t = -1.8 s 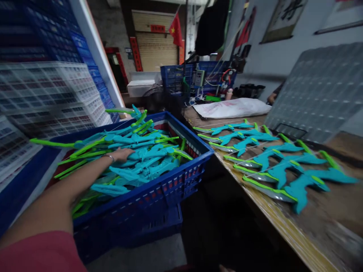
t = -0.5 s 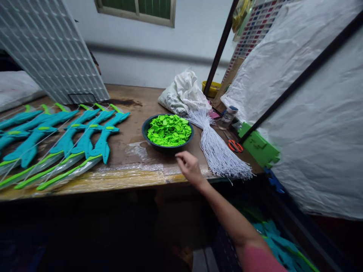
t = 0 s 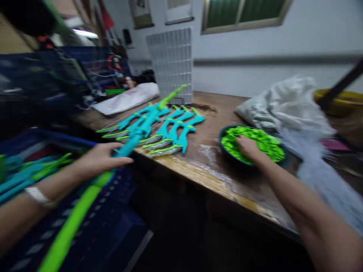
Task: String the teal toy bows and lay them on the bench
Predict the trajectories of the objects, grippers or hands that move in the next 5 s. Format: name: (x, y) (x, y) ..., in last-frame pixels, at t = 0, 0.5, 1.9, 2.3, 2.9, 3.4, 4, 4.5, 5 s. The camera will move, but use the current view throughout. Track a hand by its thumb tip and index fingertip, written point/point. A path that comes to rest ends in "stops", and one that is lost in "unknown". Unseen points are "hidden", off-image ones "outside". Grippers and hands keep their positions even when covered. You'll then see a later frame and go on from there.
teal toy bow with green tips: (142, 130) (147, 149) (167, 223) (163, 235) (156, 251) (156, 252) (155, 251) (164, 246) (165, 249)
small green plastic cap: hidden hidden (168, 252) (159, 260) (159, 252) (159, 256) (162, 250) (161, 250) (165, 258)
left hand: (134, 153)/(126, 150) (148, 179)/(151, 164) (126, 259)/(161, 226) unknown

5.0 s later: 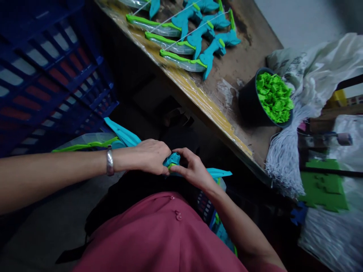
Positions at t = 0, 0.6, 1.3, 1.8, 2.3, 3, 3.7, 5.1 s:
teal toy bow with green tips: (172, 160) (177, 159) (173, 164) (178, 158) (174, 168) (172, 181) (173, 184) (177, 190)
small green plastic cap: hidden hidden hidden hidden (209, 145) (176, 185) (176, 186) (179, 196)
left hand: (170, 171)/(163, 161) (169, 165)/(170, 156) (178, 154)/(176, 151) (177, 149)/(180, 143) (175, 155)/(181, 153) (176, 168)/(181, 164) (179, 173)/(182, 165) (179, 204)/(179, 194)
right hand: (170, 165)/(172, 153) (173, 163)/(177, 155) (230, 139)/(230, 140) (261, 89)/(259, 100) (216, 144)/(213, 141) (185, 194)/(178, 185) (185, 199)/(178, 189) (181, 201)/(173, 172)

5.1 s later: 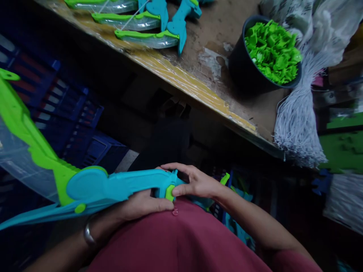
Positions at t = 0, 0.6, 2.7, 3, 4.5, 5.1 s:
teal toy bow with green tips: (169, 186) (176, 185) (149, 113) (158, 161) hidden (148, 180)
small green plastic cap: (170, 193) (175, 191) (143, 115) (155, 160) hidden hidden
white bowstring: hidden hidden hidden hidden (235, 146) (222, 144)
left hand: (173, 200)/(174, 188) (178, 195)/(175, 190) (180, 89)/(170, 96) (181, 151)/(177, 150) unknown
right hand: (171, 197)/(161, 168) (174, 193)/(171, 176) (282, 127)/(281, 133) (303, 126)/(295, 131) (268, 126)/(263, 123) (239, 122)/(233, 126)

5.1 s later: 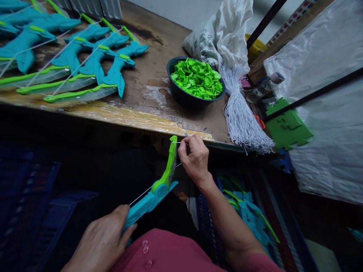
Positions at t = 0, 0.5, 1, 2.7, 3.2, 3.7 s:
teal toy bow with green tips: (116, 238) (117, 239) (117, 239) hidden hidden (45, 258)
white bowstring: (178, 166) (177, 166) (177, 166) (192, 193) (152, 209) outside
right hand: (185, 142)/(182, 147) (184, 140)/(181, 145) (184, 140)/(180, 145) (214, 167)/(212, 169) unknown

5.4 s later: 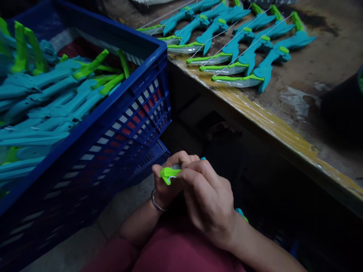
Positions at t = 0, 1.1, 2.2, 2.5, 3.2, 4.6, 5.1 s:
teal toy bow with green tips: (201, 189) (221, 208) (237, 213) (237, 213) (240, 216) stops
white bowstring: (175, 177) (246, 178) (266, 195) (264, 193) (279, 204) (266, 201) (266, 201)
left hand: (145, 166)/(181, 175) (174, 158)/(189, 164) (182, 157)/(188, 160) (186, 157)/(191, 160) (192, 158)/(191, 159) (190, 154)/(187, 164) (191, 153)/(186, 166)
right hand: (183, 182)/(175, 182) (184, 170)/(179, 160) (184, 163)/(190, 162) (188, 159)/(197, 167) (198, 165)/(195, 168) (199, 162)/(191, 160) (200, 163)/(197, 157)

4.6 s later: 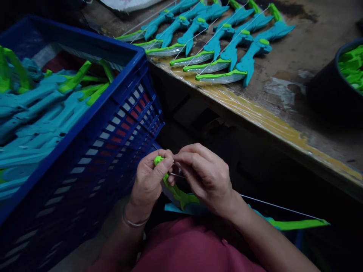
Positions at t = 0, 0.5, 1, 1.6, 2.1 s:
teal toy bow with green tips: (224, 213) (226, 213) (230, 214) (255, 236) (316, 162)
white bowstring: (247, 197) (247, 197) (252, 199) (288, 220) (288, 104)
left hand: (173, 157)/(172, 167) (175, 156)/(172, 169) (177, 157)/(173, 171) (181, 154)/(176, 169) (141, 94)/(142, 106)
right hand: (181, 164)/(173, 164) (182, 165)/(179, 160) (186, 166)/(183, 168) (210, 173)/(204, 179) (211, 217)/(201, 212)

